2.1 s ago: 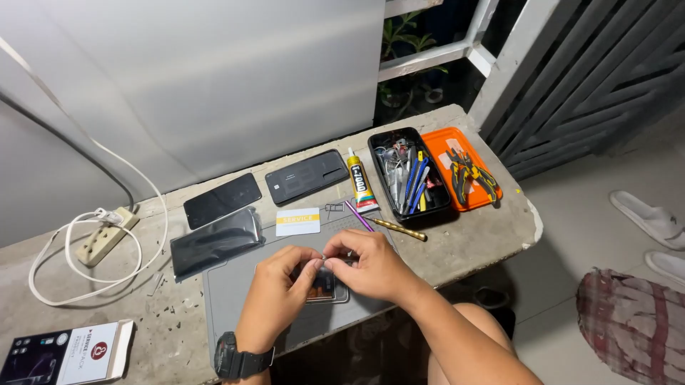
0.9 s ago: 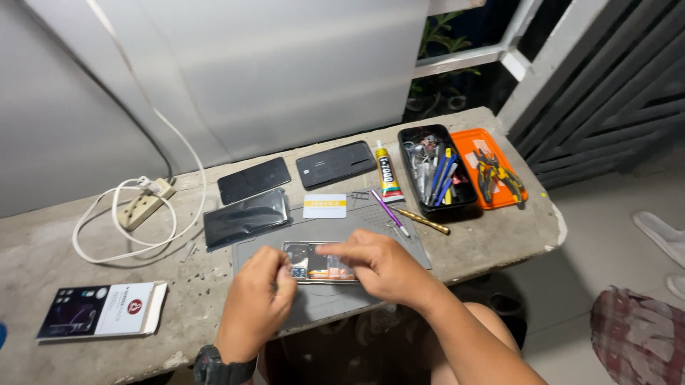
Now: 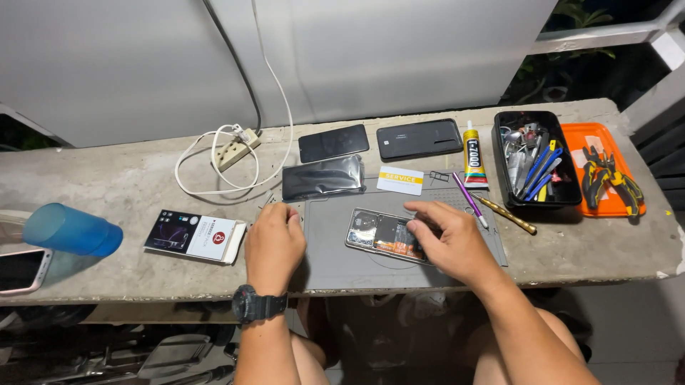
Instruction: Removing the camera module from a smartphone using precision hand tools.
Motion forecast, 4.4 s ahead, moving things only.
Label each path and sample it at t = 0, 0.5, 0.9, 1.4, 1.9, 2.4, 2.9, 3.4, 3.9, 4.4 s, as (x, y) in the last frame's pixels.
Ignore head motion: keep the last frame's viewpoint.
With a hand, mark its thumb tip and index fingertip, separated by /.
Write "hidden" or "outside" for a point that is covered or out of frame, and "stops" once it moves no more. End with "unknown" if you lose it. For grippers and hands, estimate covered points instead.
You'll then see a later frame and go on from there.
opened smartphone with exposed battery: (391, 236) (394, 235) (398, 237) (405, 237) (392, 236) (389, 237) (387, 229) stops
thin metal tweezers: (426, 221) (454, 216) (465, 219) (475, 221) (443, 235) (427, 244) (432, 238) (437, 232) (442, 226) (450, 217)
left hand: (291, 217)/(293, 223) (293, 217)/(284, 201) (371, 213)/(367, 203) (403, 219)/(402, 210) (345, 208)/(347, 196) (336, 208)/(339, 195) (366, 224)/(347, 192) (363, 208)/(367, 203) (379, 212)/(377, 203) (375, 210)/(372, 204)
right hand: (414, 221)/(403, 205) (443, 211)/(435, 202) (457, 212)/(445, 206) (468, 216)/(455, 209) (427, 238)/(426, 220) (417, 267)/(410, 223) (422, 255)/(406, 209) (422, 249)/(410, 202) (418, 235)/(433, 189) (449, 217)/(441, 208)

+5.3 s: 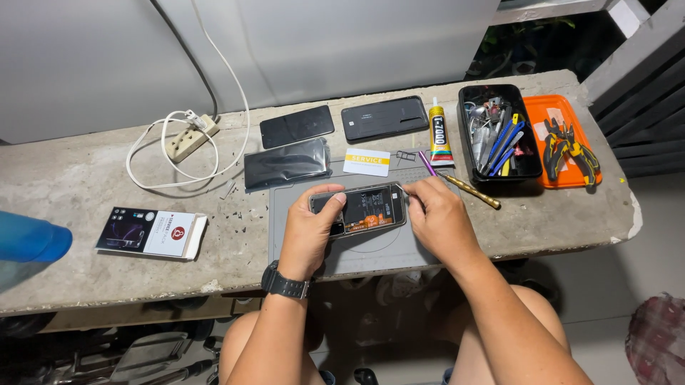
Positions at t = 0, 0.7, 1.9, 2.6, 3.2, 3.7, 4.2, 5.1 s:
opened smartphone with exposed battery: (359, 211) (360, 211) (360, 212) (361, 212) (365, 212) (365, 217) (374, 219) (374, 223)
thin metal tweezers: (412, 196) (413, 196) (394, 195) (397, 196) (405, 196) (419, 201) (411, 205) (438, 222)
left hand: (343, 196)/(338, 186) (342, 195)/(338, 184) (348, 197)/(347, 186) (349, 198)/(349, 186) (348, 191)/(347, 182) (343, 208)/(323, 202) (362, 208)/(351, 186) (416, 207)/(412, 218)
right hand: (413, 197)/(403, 190) (414, 196)/(404, 190) (402, 198)/(386, 192) (404, 194)/(390, 191) (406, 195)/(395, 191) (420, 200)/(410, 194) (414, 209)/(401, 203) (446, 221)/(438, 219)

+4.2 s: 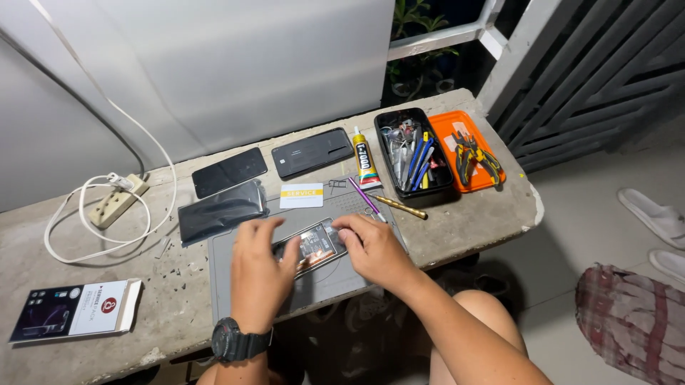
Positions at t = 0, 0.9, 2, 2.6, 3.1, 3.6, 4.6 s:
thin metal tweezers: (342, 230) (366, 241) (387, 240) (371, 240) (355, 247) (349, 251) (353, 243)
left hand: (297, 241)/(284, 221) (347, 230)/(346, 241) (356, 225)/(363, 227) (343, 226)/(345, 236) (323, 234)/(329, 247) (320, 245)/(324, 247) (332, 243)/(333, 237)
right hand: (346, 232)/(333, 229) (373, 240)/(365, 239) (377, 237)/(371, 231) (366, 239)/(358, 235) (347, 245)/(341, 242) (341, 250)/(333, 248) (345, 243)/(336, 239)

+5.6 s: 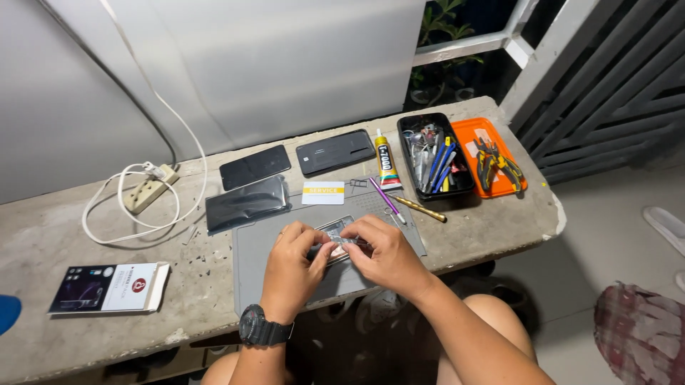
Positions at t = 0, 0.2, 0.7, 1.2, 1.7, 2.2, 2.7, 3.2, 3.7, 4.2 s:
opened smartphone with exposed battery: (324, 243) (324, 243) (312, 249) (324, 243) (331, 239) (337, 243) (337, 247) (342, 251) (340, 237) (366, 241)
thin metal tweezers: (356, 243) (344, 245) (365, 232) (383, 230) (392, 224) (385, 236) (386, 237) (376, 240) (387, 230) hidden
left hand: (333, 244)/(326, 245) (320, 247)/(312, 250) (305, 231)/(297, 254) (336, 263)/(331, 224) (341, 260)/(330, 222) (338, 251)/(336, 245) (333, 263)/(329, 265) (336, 268)/(331, 269) (341, 254)/(328, 262) (343, 226)/(346, 221)
right hand: (347, 245)/(341, 239) (336, 247)/(330, 241) (355, 235)/(348, 228) (374, 228)/(367, 221) (382, 226)/(376, 214) (367, 234)/(359, 229) (368, 235)/(360, 231) (350, 245)/(356, 242) (365, 230)/(360, 229) (379, 223)/(382, 234)

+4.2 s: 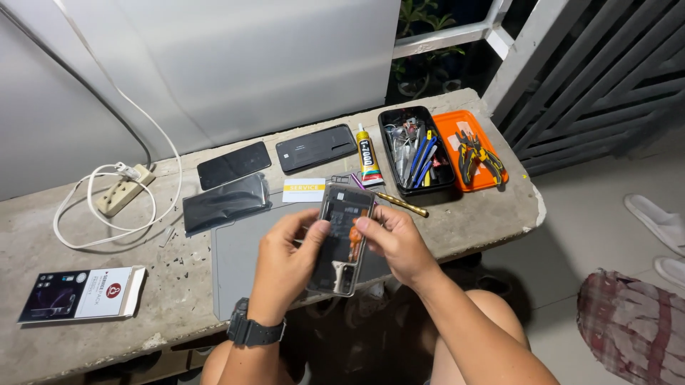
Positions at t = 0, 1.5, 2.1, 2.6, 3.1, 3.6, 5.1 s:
opened smartphone with exposed battery: (341, 240) (356, 217) (355, 226) (352, 221) (336, 232) (325, 236) (309, 246)
left hand: (320, 224)/(324, 218) outside outside (340, 273)/(357, 285) (330, 229)/(329, 218) (319, 227)/(321, 221) (307, 242)/(306, 236)
right hand: (359, 220)/(362, 230) (371, 189)/(369, 195) (362, 196)/(363, 207) (359, 192)/(360, 202) (344, 201)/(346, 212) (343, 214)/(338, 215) (326, 217)/(327, 231)

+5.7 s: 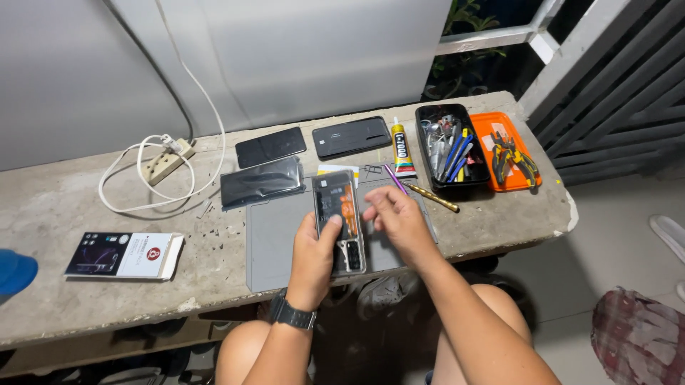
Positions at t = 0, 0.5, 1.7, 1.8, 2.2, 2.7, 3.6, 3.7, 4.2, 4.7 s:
opened smartphone with exposed battery: (338, 224) (315, 202) (362, 264) (358, 257) (329, 233) (341, 230) (358, 247) (357, 249) (349, 255) (348, 258)
thin metal tweezers: hidden (372, 218) hidden hidden (387, 214) (397, 212) (384, 211) (380, 215) (361, 212) (361, 216)
left hand: (334, 215)/(336, 216) (309, 199)/(306, 194) (314, 225)/(382, 236) (308, 217)/(378, 228) (278, 204)/(342, 206) (299, 203)/(354, 204) (328, 210)/(375, 216) (329, 211)/(371, 216) (326, 215)/(367, 228) (329, 217)/(371, 237)
right hand: (373, 193)/(364, 199) (375, 221)/(364, 210) (358, 201)/(350, 209) (372, 190)/(358, 198) (378, 208)/(371, 203) (386, 209)/(381, 204) (375, 205)/(368, 198) (369, 207)/(364, 201) (361, 211)/(356, 210) (361, 212)/(355, 213)

